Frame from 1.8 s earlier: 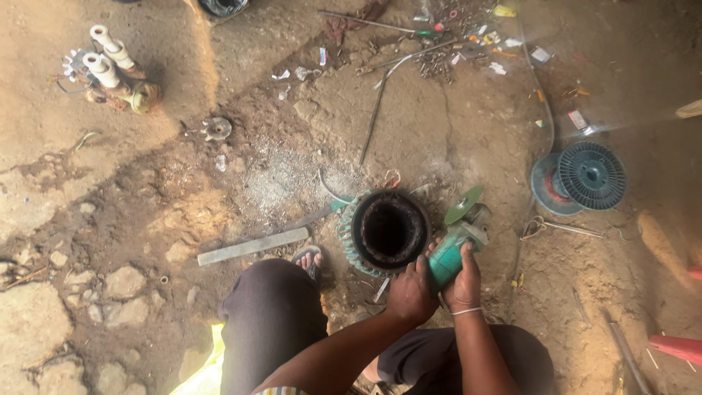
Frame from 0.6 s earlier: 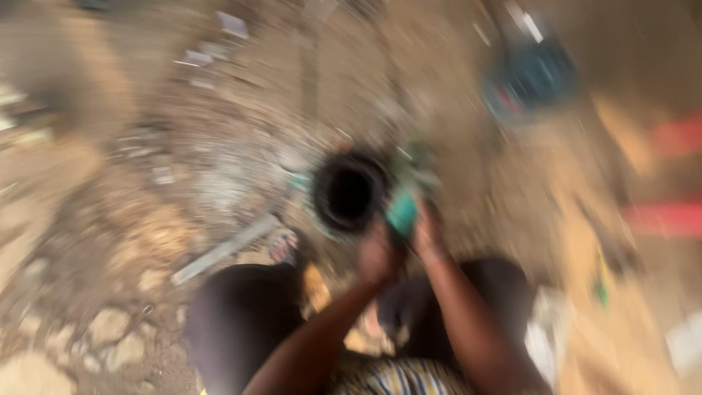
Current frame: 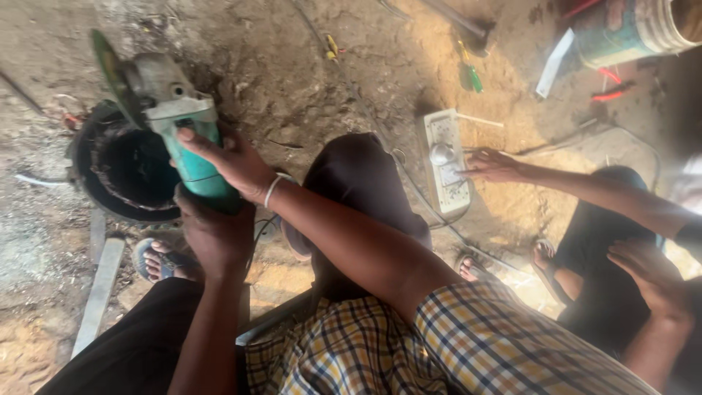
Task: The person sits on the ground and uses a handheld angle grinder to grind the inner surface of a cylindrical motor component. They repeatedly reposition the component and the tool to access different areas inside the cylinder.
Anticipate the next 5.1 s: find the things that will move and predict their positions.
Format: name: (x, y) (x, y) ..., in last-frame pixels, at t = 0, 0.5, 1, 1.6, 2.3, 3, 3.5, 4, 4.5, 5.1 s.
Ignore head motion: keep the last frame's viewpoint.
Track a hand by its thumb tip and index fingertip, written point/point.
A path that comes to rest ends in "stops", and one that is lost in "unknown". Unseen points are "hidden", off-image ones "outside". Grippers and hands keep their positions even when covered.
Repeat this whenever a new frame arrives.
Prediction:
green angle grinder: (184, 129) (186, 130) (231, 111) (198, 140) (187, 160) (184, 160) (181, 159) (181, 158) (177, 158) (172, 158)
left hand: (250, 193)/(187, 178) (249, 194)/(189, 178) (267, 174)/(223, 157) (232, 151)/(189, 153) (212, 170)/(178, 174) (202, 169)/(169, 173) (201, 168)/(166, 174) (200, 167)/(166, 174) (197, 164)/(164, 172) (192, 167)/(160, 169)
right hand: (186, 138)/(178, 128) (191, 134)/(178, 125) (240, 84)/(212, 107) (193, 160)/(195, 141) (175, 178)/(180, 149) (177, 172)/(182, 150) (181, 171)/(184, 149) (183, 168)/(184, 147) (181, 163)/(180, 143) (175, 163)/(176, 144)

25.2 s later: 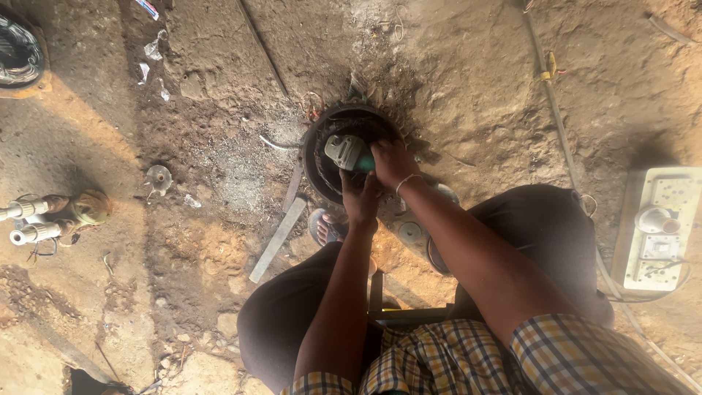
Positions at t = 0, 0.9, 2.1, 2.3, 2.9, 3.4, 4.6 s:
left hand: (373, 170)/(349, 156) (372, 170)/(348, 157) (372, 169)/(345, 156) (370, 172)/(341, 161) (366, 178)/(343, 157) (365, 183)/(337, 161) (368, 178)/(345, 156)

